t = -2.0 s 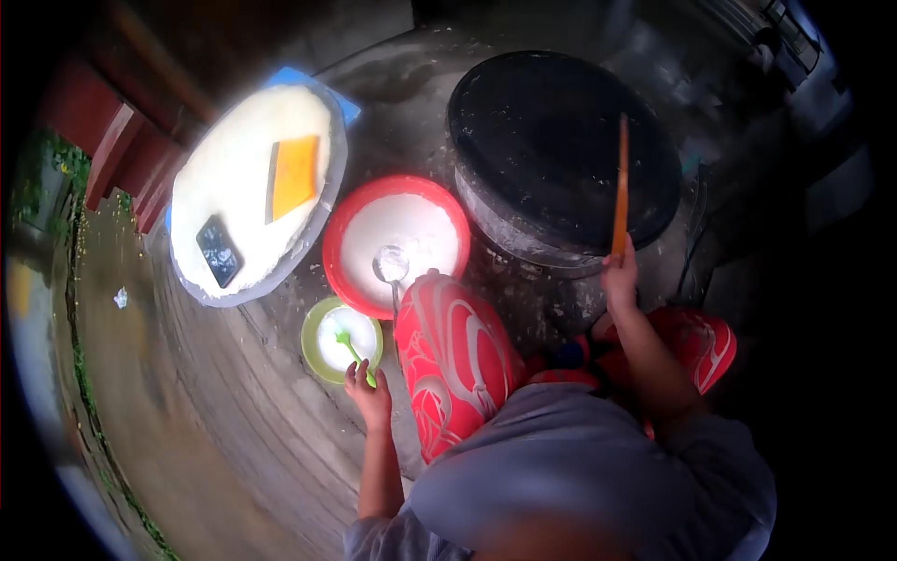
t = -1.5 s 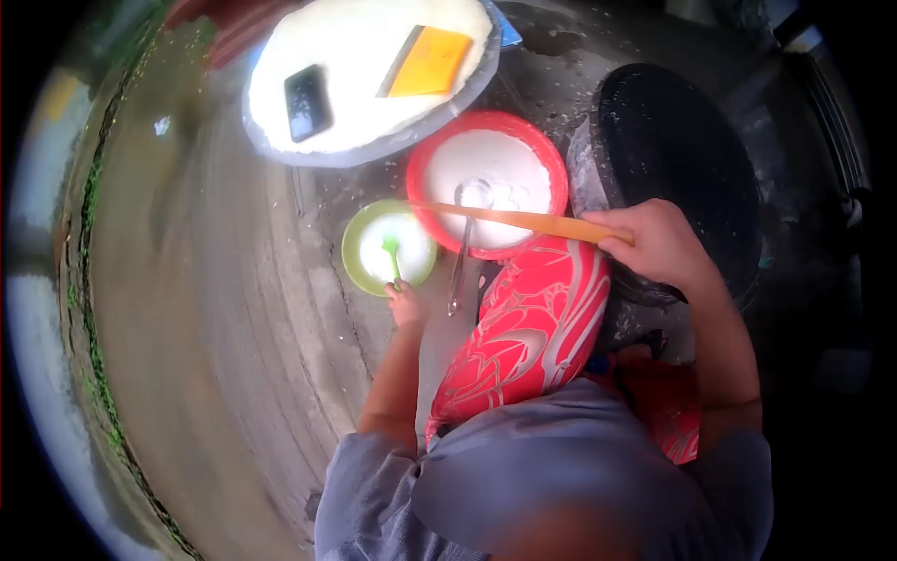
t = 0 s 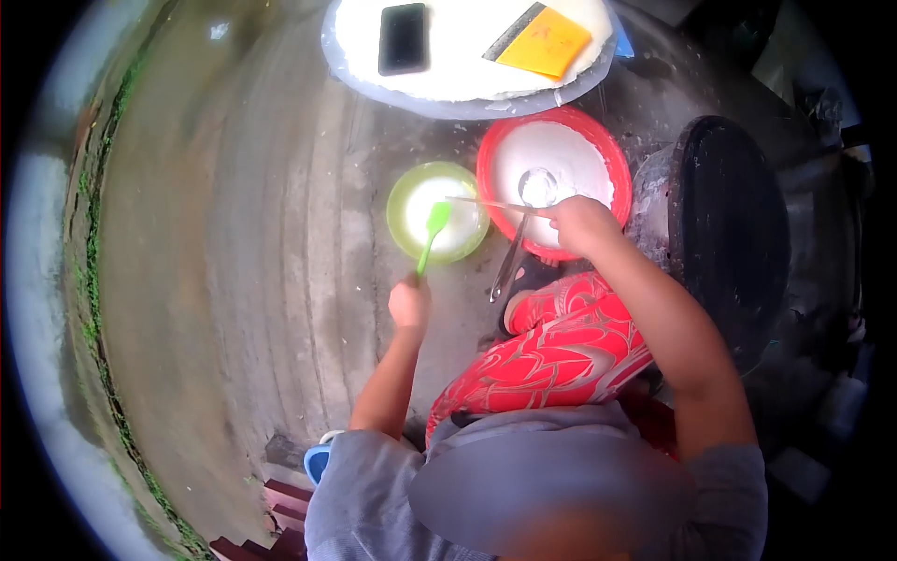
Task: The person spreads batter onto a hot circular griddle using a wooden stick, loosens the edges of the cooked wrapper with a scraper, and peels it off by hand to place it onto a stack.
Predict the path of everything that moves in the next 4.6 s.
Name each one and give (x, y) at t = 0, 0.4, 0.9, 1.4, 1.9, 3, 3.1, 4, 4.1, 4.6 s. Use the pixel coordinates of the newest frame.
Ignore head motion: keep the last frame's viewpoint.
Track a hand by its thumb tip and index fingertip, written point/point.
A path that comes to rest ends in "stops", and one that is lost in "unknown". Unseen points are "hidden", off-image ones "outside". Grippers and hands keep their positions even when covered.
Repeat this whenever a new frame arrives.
long wooden spreading stick: (516, 208) (553, 197) (681, 259) (699, 285) (706, 278) (696, 281) (696, 284) (701, 277) (702, 278) (697, 283)
green plastic spoon: (429, 243) (439, 232) (489, 258) stops
metal ladle: (517, 236) (517, 236) (525, 218) (518, 175) (543, 210) (531, 216) (515, 209) (556, 219) (543, 198) (528, 211)
left hand: (423, 278)/(418, 279) (430, 268)/(428, 272) (526, 224)/(532, 234) (516, 204)/(505, 203) (539, 231)/(528, 233) (527, 242)/(518, 242) (523, 246)/(511, 246) (560, 237)/(564, 247) (546, 231)/(543, 237) (521, 238)/(511, 239)
right hand: (556, 225)/(545, 218) (621, 219)/(600, 211) (721, 348)/(721, 325) (719, 360)/(724, 338) (724, 366)/(727, 345) (712, 370)/(717, 349) stops

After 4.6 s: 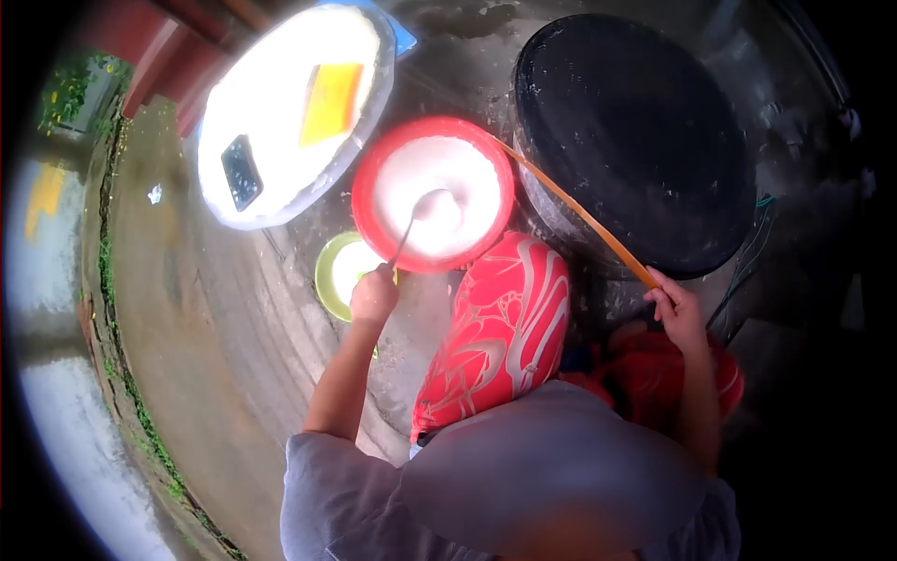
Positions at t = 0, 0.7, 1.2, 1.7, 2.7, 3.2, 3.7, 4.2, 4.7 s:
long wooden spreading stick: (584, 215) (584, 195) (612, 222) (601, 227) (632, 136) (618, 133) (613, 149) (607, 102) (627, 91)
metal ladle: (404, 241) (401, 252) (391, 219) (404, 249) (548, 110) (546, 115) (562, 32) (564, 13) (445, 201)
left hand: (390, 274)/(388, 278) (380, 286)/(399, 288) (374, 259)/(394, 246) (393, 284)/(405, 278) (552, 128)/(554, 114) (551, 143)/(544, 116) (546, 47)/(566, 47) (546, 44)/(579, 29) (433, 229)/(454, 211)
right hand: (656, 291)/(650, 266) (664, 288)/(656, 272) (657, 318)/(658, 303) (640, 315)/(637, 298) (668, 216)/(672, 183) (652, 206)/(652, 176) (667, 219)/(658, 188) (644, 167)/(637, 134) (646, 142)/(646, 119)

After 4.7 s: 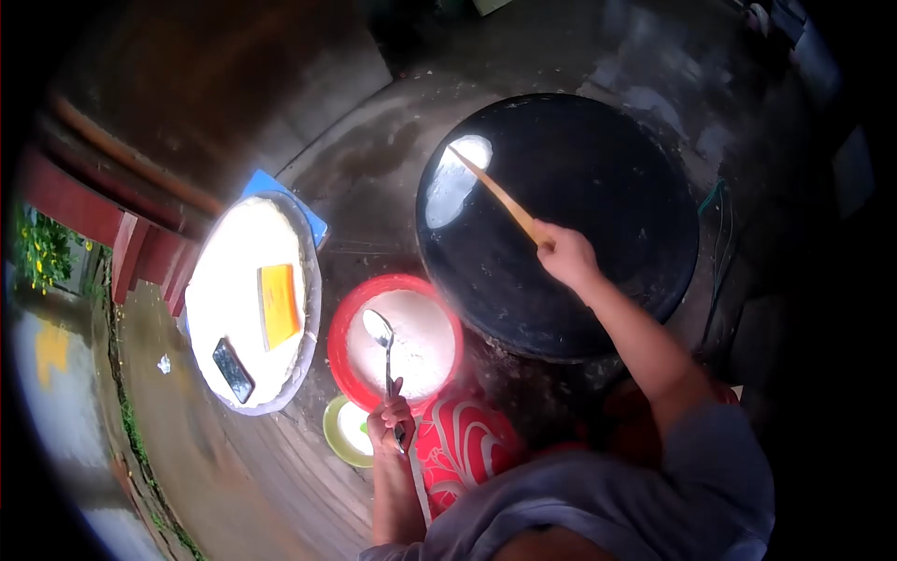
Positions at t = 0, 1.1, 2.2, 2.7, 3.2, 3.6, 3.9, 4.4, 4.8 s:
long wooden spreading stick: (510, 205) (509, 187) (597, 162) (595, 186) (600, 160) (644, 181) (666, 184) (658, 182) (627, 187)
metal ladle: (388, 374) (393, 381) (396, 377) (392, 379) (387, 376) (365, 371) (380, 369) (383, 372) (388, 372)
left hand: (386, 400)/(399, 380) (393, 398)/(404, 383) (393, 397)/(404, 384) (390, 397)/(401, 385) (385, 391)/(397, 378) (360, 388)/(377, 372) (374, 384)/(380, 380) (380, 384)/(390, 375) (385, 387)/(398, 378)
right hand: (546, 246)/(539, 222) (543, 214)/(539, 190) (610, 217)/(613, 187) (598, 252)/(613, 214) (608, 196)/(612, 177) (667, 251)/(668, 228) (683, 217)/(675, 200) (666, 209)/(659, 199) (646, 217)/(639, 205)

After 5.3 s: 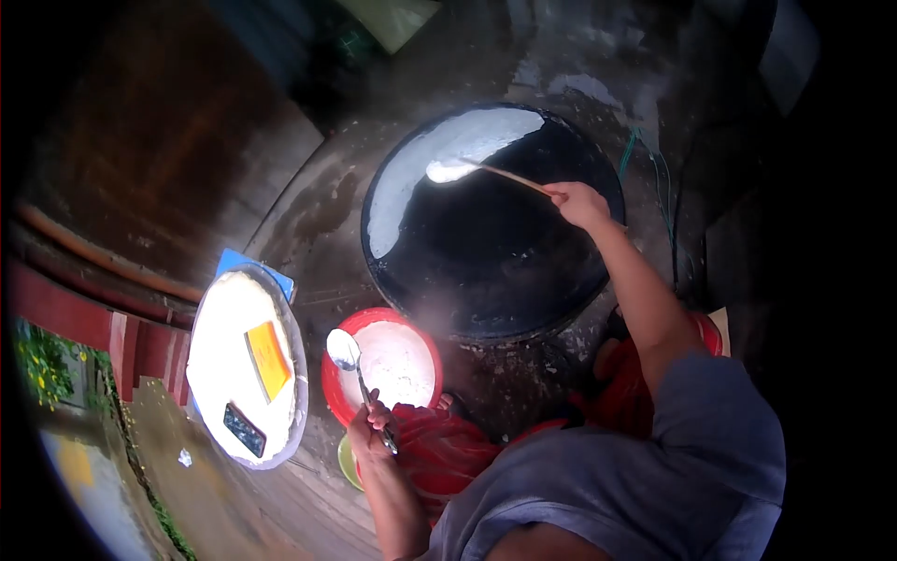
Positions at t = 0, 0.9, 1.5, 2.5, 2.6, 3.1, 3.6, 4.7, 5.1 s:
long wooden spreading stick: (524, 181) (473, 233) (462, 261) (390, 302) (395, 302) (429, 340) (437, 363) (502, 353) (532, 326)
metal ladle: (364, 390) (363, 394) (360, 396) (355, 414) (355, 415) (350, 420) (351, 427) (358, 422) (363, 416)
left hand: (363, 400)/(373, 390) (362, 407)/(371, 396) (360, 411)/(369, 401) (356, 428)/(366, 418) (356, 430)/(366, 419) (353, 436)/(363, 425) (352, 440)/(361, 430) (358, 430)/(367, 424) (363, 423)/(373, 415)
right hand: (560, 195)/(550, 188) (510, 242)/(499, 234) (500, 266)/(490, 259) (419, 342)/(410, 310) (414, 339)/(409, 306) (439, 380)/(440, 341) (446, 396)/(447, 357) (518, 389)/(511, 355) (565, 366)/(554, 334)

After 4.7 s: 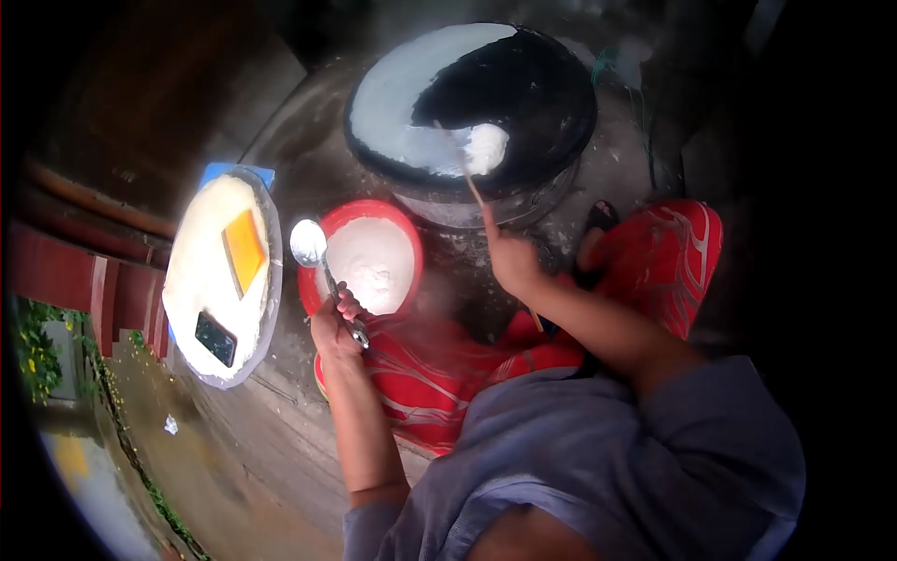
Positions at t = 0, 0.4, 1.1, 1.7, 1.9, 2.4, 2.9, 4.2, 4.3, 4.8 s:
long wooden spreading stick: (482, 205) (511, 179) (563, 126) (580, 140) (585, 78) (566, 84) (590, 66) (562, 61) (521, 76) (537, 75)
metal ladle: (331, 283) (336, 273) (341, 254) (346, 241) (348, 238) (347, 232) (345, 224) (355, 227) (352, 226) (348, 235)
left hand: (330, 295)/(340, 283) (335, 283)/(347, 272) (342, 264)/(353, 253) (345, 248)/(356, 239) (346, 244)/(357, 235) (341, 238)/(355, 229) (341, 235)/(353, 226) (347, 244)/(364, 232) (346, 243)/(363, 230) (342, 253)/(358, 237)
right hand: (501, 246)/(491, 205) (548, 223)/(534, 185) (592, 166)/(583, 143) (631, 162)/(614, 143) (617, 107)/(603, 85) (606, 96)/(589, 80) (628, 80)/(605, 62) (583, 82)/(576, 76) (546, 87)/(539, 84) (559, 90)/(552, 86)

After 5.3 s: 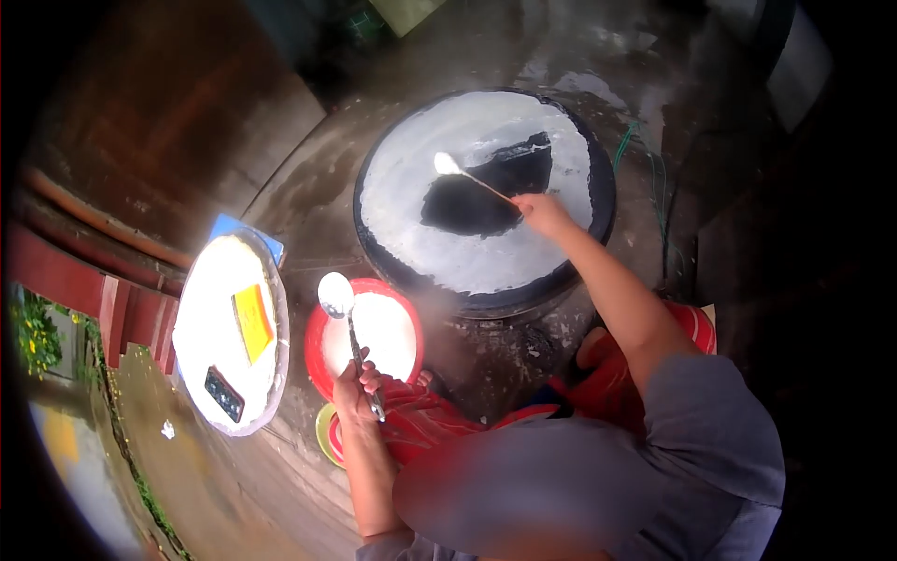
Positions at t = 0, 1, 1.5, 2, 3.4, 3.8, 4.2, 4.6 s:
long wooden spreading stick: (498, 194) (483, 230) (523, 204) (520, 220) (564, 201) (528, 222) (494, 246) (494, 270)
right hand: (525, 203)/(516, 197) (515, 257)/(501, 237) (550, 235)/(542, 214) (545, 257)/(541, 238) (598, 225)/(588, 218) (562, 244)/(552, 235) (526, 266)/(515, 257) (524, 301)/(509, 276)

